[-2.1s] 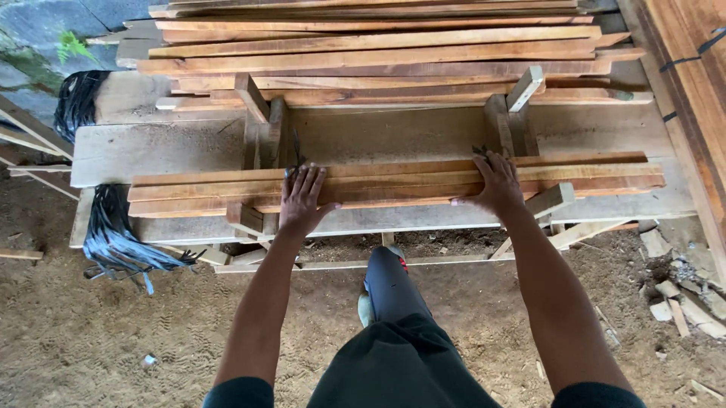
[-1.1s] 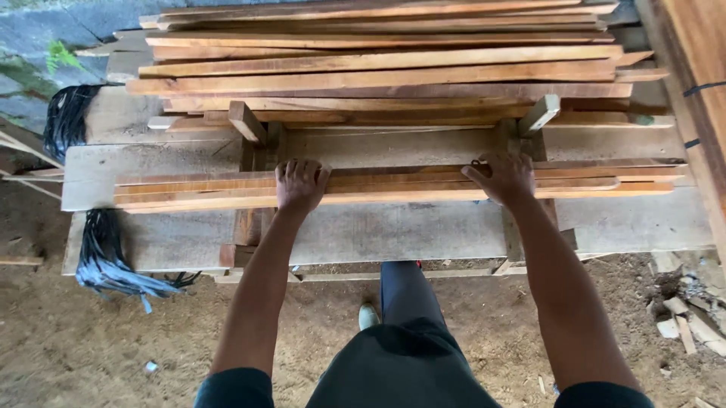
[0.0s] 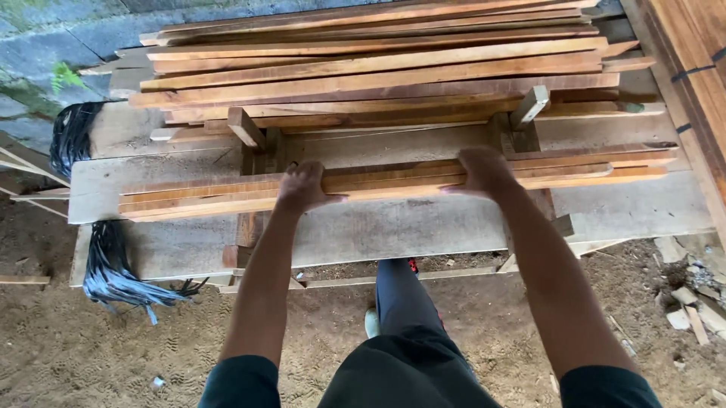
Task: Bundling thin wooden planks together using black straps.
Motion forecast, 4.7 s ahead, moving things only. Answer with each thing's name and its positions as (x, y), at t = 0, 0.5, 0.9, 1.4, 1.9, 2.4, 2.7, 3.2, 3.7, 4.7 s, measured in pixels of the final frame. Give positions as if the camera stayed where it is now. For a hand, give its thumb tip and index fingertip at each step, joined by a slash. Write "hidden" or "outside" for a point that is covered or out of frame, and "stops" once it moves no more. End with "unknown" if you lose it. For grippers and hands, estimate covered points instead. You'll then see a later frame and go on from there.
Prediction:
left hand: (342, 197)/(322, 169) (341, 198)/(315, 173) (336, 197)/(314, 170) (336, 196)/(314, 169) (338, 195)/(318, 163) (420, 202)/(408, 167) (433, 204)/(424, 170) (437, 197)/(431, 167) (445, 201)/(430, 169) (483, 199)/(483, 162)
right hand: (445, 193)/(460, 164) (444, 192)/(464, 162) (444, 188)/(463, 158) (444, 186)/(464, 158) (442, 187)/(463, 156) (442, 198)/(454, 164) (457, 201)/(453, 166) (556, 193)/(551, 159) (563, 193)/(567, 160) (573, 193)/(569, 155)

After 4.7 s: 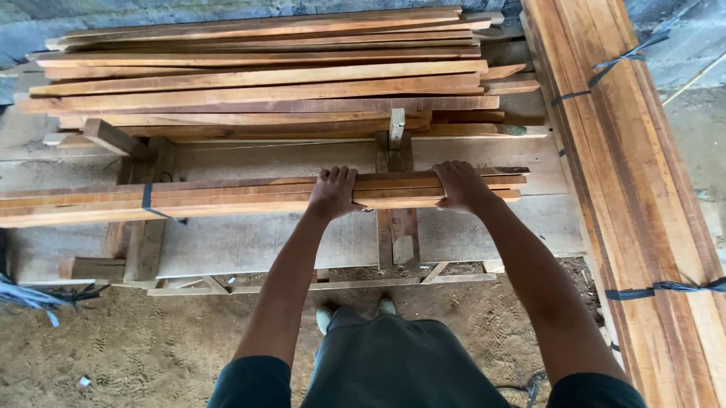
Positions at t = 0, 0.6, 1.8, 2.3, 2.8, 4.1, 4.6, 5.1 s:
left hand: (359, 211)/(354, 175) (359, 209)/(355, 174) (256, 212)/(248, 182) (238, 210)/(217, 184) (237, 211)/(219, 184) (237, 208)/(211, 177) (238, 211)/(213, 179) (208, 210)/(196, 178)
right hand: (440, 209)/(436, 171) (417, 208)/(431, 173) (351, 213)/(369, 175) (302, 211)/(321, 179) (304, 207)/(320, 176) (306, 208)/(325, 179) (301, 211)/(326, 179) (235, 211)/(251, 177)

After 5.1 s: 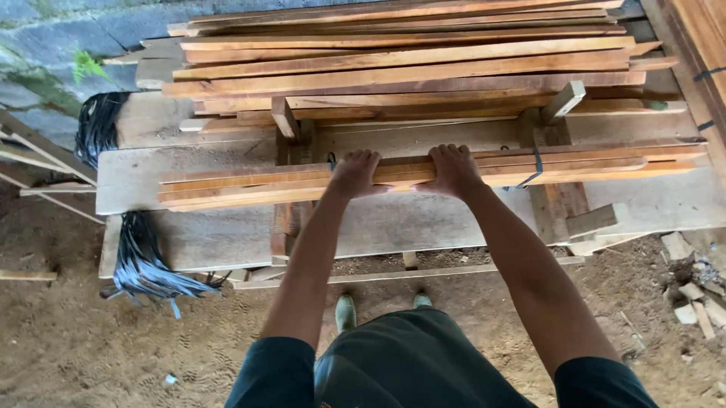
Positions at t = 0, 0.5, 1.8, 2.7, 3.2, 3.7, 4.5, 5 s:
strapped bundle of thin wooden planks: (434, 173) (442, 173) (433, 174) (423, 177) (417, 176) (407, 180) (428, 179) (430, 179)
left hand: (388, 191)/(377, 159) (308, 195)/(289, 163) (302, 195)/(274, 164) (290, 199)/(279, 164) (237, 202)/(215, 174) (216, 181)/(212, 172) (198, 189)/(212, 178) (204, 182)/(214, 177)
right hand: (419, 191)/(433, 157) (369, 193)/(386, 164) (369, 194)/(386, 166) (317, 197)/(336, 167) (296, 199)/(317, 169) (292, 200)/(310, 167) (213, 206)/(228, 173) (224, 207)/(241, 176)

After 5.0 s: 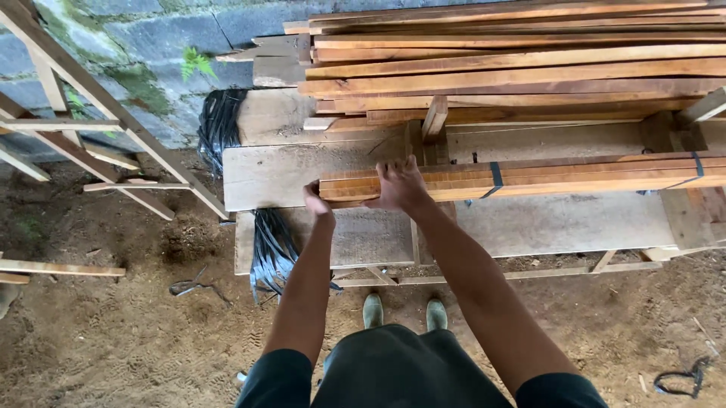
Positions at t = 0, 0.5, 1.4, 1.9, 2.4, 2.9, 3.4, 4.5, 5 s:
strapped bundle of thin wooden planks: (598, 175) (598, 176) (601, 168) (598, 169) (601, 171) (609, 173) (597, 168) (591, 168) (582, 169)
left hand: (312, 180)/(319, 175) (321, 164)/(325, 162) (480, 195)/(462, 155) (472, 192)/(464, 156) (490, 193)/(464, 160) (533, 198)/(514, 159) (546, 187)/(541, 154) (544, 187)/(534, 155) (541, 185)/(523, 157)
right hand: (366, 205)/(386, 173) (368, 202)/(380, 167) (533, 190)/(536, 152) (553, 185)/(569, 153) (553, 187)/(569, 156) (557, 190)/(575, 157) (585, 186)/(587, 151) (640, 180)/(654, 143) (638, 180)/(650, 152)

